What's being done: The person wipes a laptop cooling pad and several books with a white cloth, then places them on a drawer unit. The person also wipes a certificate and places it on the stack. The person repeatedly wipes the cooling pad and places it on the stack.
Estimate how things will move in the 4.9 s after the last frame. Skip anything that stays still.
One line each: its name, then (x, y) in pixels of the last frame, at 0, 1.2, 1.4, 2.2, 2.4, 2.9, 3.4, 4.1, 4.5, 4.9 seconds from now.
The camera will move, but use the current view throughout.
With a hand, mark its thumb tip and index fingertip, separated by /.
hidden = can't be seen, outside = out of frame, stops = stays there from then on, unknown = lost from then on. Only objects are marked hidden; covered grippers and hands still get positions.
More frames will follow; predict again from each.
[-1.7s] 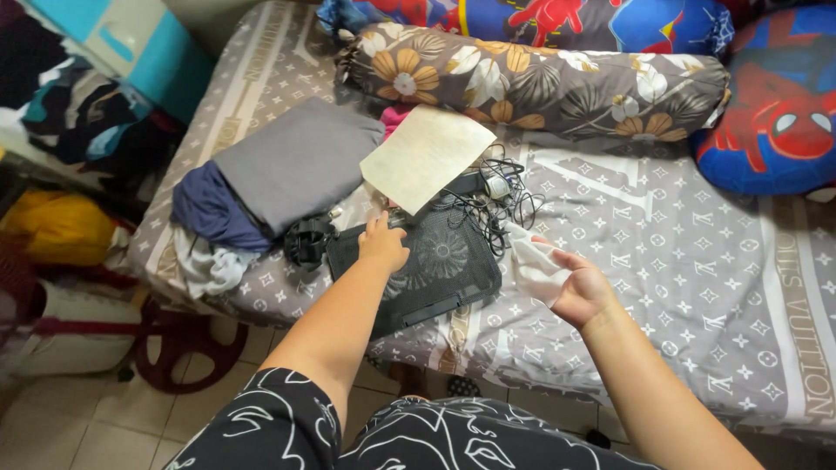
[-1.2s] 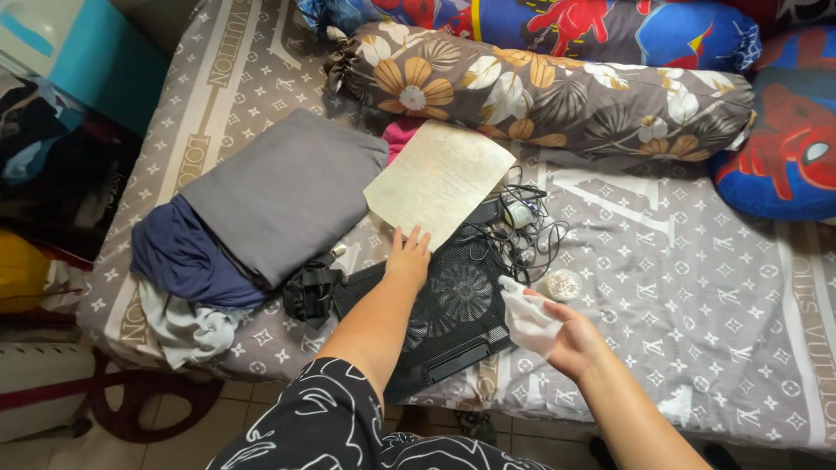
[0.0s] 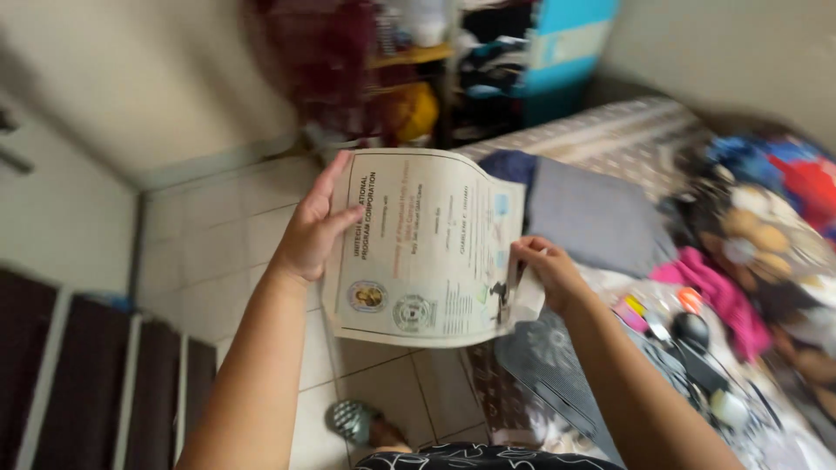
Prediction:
paper certificate: (425, 248) outside outside outside outside outside outside outside outside outside
white wiping cloth: (528, 295) (119, 213) (1, 221) outside outside outside outside (54, 342) stops
left hand: (356, 207)/(352, 159) outside outside outside outside outside outside outside outside outside
right hand: (513, 244)/(511, 249) (41, 175)/(47, 174) outside outside outside outside outside outside outside outside

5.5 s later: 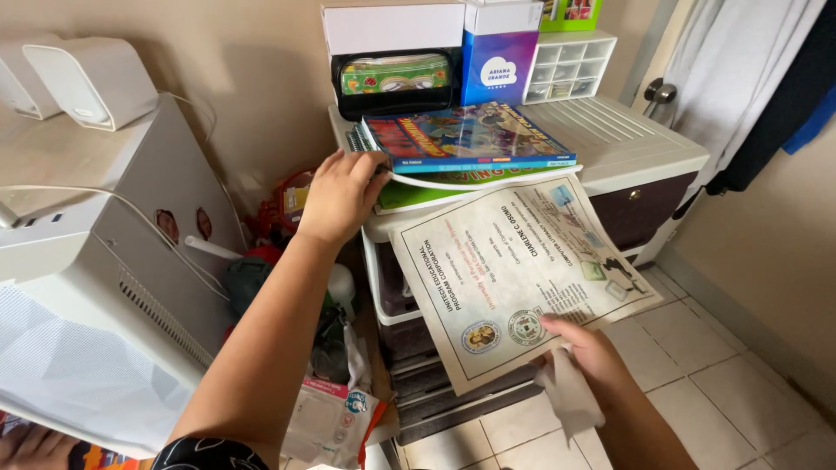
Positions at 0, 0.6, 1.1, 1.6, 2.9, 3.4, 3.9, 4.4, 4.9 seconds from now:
paper certificate: (520, 272) (518, 296) (504, 337) (481, 310) (471, 205) (471, 205) (472, 188) (460, 159) (468, 166)
white wiping cloth: (570, 393) (603, 423) (664, 457) (648, 435) (563, 313) (565, 211) (568, 124) (567, 122) (562, 144)
Action Cartooning book with spiral sketchbook: (466, 137) (466, 136) (471, 131) (468, 132) (471, 123) (455, 121) (452, 105) (452, 102) (451, 121)
left hand: (388, 177)/(382, 163) (386, 161)/(380, 151) (382, 145)/(374, 139) (382, 138)/(373, 132) (386, 136)/(379, 128) (381, 143)/(370, 135) (497, 245)/(493, 190) (505, 192)/(479, 159) (503, 188)/(479, 156)
right hand: (545, 318)/(529, 333) (571, 333)/(552, 342) (616, 373)/(589, 358) (570, 331)/(550, 335) (554, 242)/(558, 249) (503, 161)/(489, 135) (504, 114)/(481, 89) (506, 115)/(483, 91) (501, 128)/(485, 117)

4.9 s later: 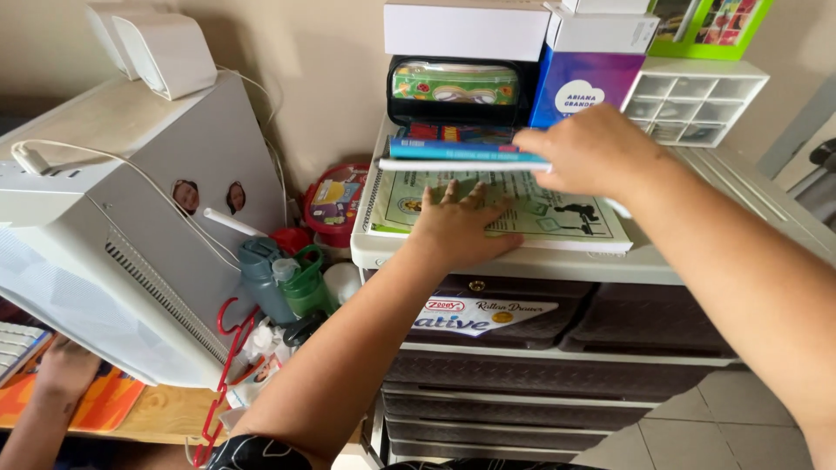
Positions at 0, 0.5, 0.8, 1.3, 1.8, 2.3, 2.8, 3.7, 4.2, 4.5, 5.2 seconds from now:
paper certificate: (496, 204) (500, 203) (532, 225) (511, 229) hidden hidden hidden hidden hidden hidden hidden
white wiping cloth: (618, 208) (633, 199) (627, 238) (617, 265) (615, 269) (612, 273) (626, 272) (656, 298) (658, 295) (665, 301) outside
Action Cartooning book with spiral sketchbook: (477, 150) (485, 149) (491, 163) (496, 171) (496, 173) (495, 173) (497, 180) (505, 182) (505, 182) (502, 181) (491, 210)
left hand: (522, 242)/(513, 195) (523, 241)/(514, 196) (521, 243)/(512, 196) (492, 241)/(485, 248) (505, 257)/(490, 244) (495, 259)/(499, 239) (477, 264)/(476, 250) (423, 242)/(396, 161) (424, 244)/(395, 165) (427, 241)/(391, 153) outside
right hand: (542, 171)/(529, 152) (556, 172)/(524, 143) (546, 202)/(519, 179) (542, 221)/(515, 192) (536, 229)/(511, 193) (536, 227)/(509, 193) (539, 228)/(530, 195) (606, 249)/(619, 202) (611, 249)/(619, 203) (638, 245)/(683, 184) outside

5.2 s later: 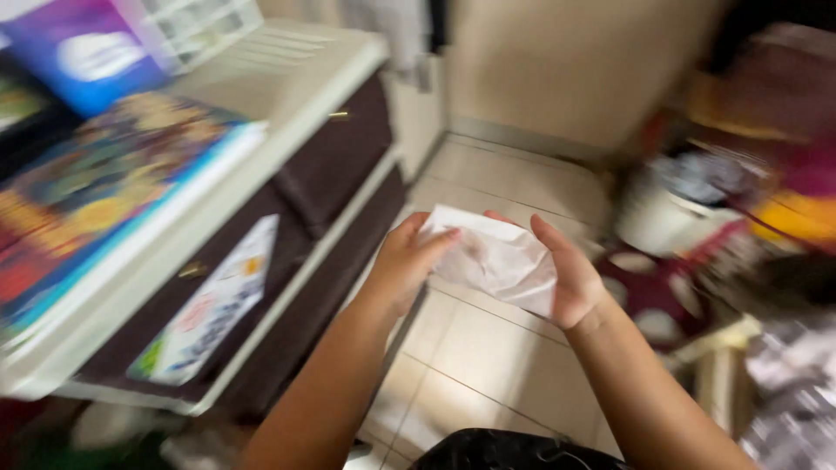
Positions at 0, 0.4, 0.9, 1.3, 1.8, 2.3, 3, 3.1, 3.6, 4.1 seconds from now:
white wiping cloth: (494, 257) (705, 349) outside outside outside outside outside outside outside outside
left hand: (456, 236)/(449, 220) (671, 318)/(655, 268) outside outside outside outside outside outside outside outside
right hand: (534, 219)/(489, 219) (803, 349)/(722, 322) outside outside outside outside outside outside outside outside

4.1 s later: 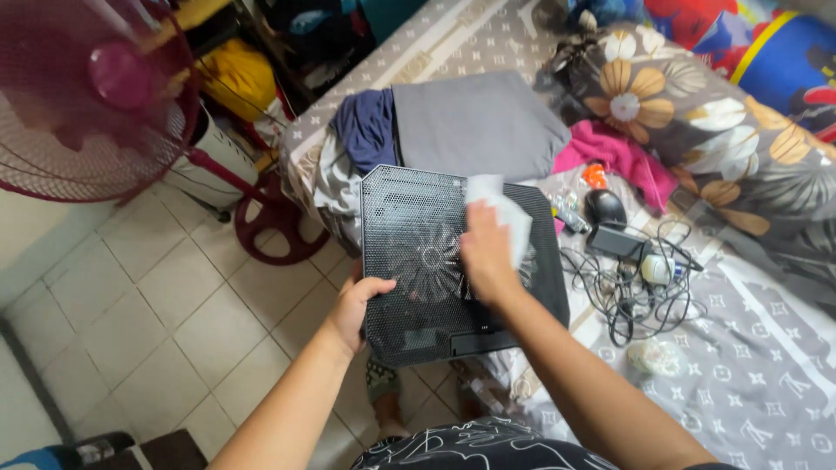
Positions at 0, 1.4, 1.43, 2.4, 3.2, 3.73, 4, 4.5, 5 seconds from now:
white wiping cloth: (502, 215) (543, 294) (543, 294) (556, 297) (531, 320) (451, 222) (510, 222) (499, 227) (451, 212)
black laptop cooling pad: (460, 264) (461, 275) (461, 275) (465, 273) (473, 264) (476, 272) stops
left hand: (386, 281)/(398, 258) (401, 282)/(384, 263) (401, 281)/(385, 262) (391, 248)/(397, 267) (404, 225)/(402, 248) (390, 234)/(407, 253) (401, 245)/(399, 253) stops
right hand: (465, 239)/(476, 204) (518, 294)/(537, 280) (517, 294)/(537, 280) (521, 311)/(540, 288) (498, 349)/(514, 317) (423, 246)/(427, 215) (485, 227)/(492, 206) (472, 237)/(481, 214) (427, 236)/(433, 205)

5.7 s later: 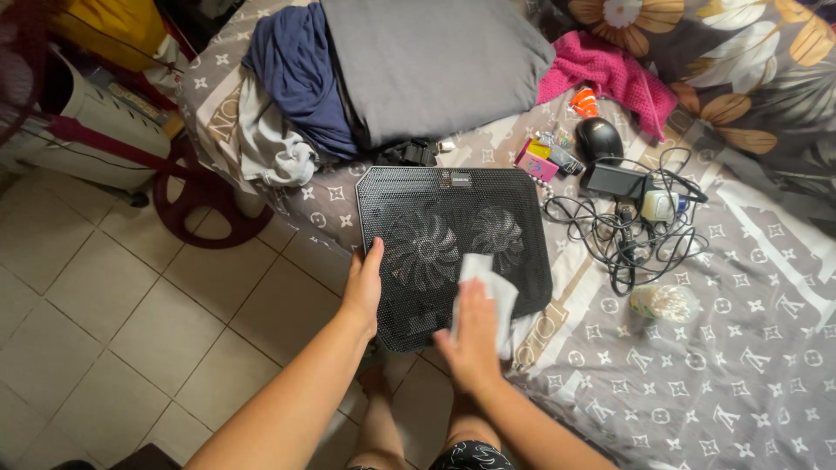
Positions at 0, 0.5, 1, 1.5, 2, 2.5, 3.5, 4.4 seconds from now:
white wiping cloth: (487, 294) (451, 230) (672, 146) (338, 179) outside outside hidden hidden
black laptop cooling pad: (455, 255) (527, 229) (557, 259) (545, 236) (331, 276) (59, 432) outside hidden
left hand: (379, 239)/(373, 234) (410, 208)/(405, 175) (497, 285)/(486, 233) (361, 298)/(369, 226) (147, 449)/(114, 347) outside outside unknown
right hand: (441, 330)/(472, 281) (494, 279)/(451, 239) (724, 156)/(686, 111) (322, 352)/(273, 223) (2, 427)/outside outside unknown

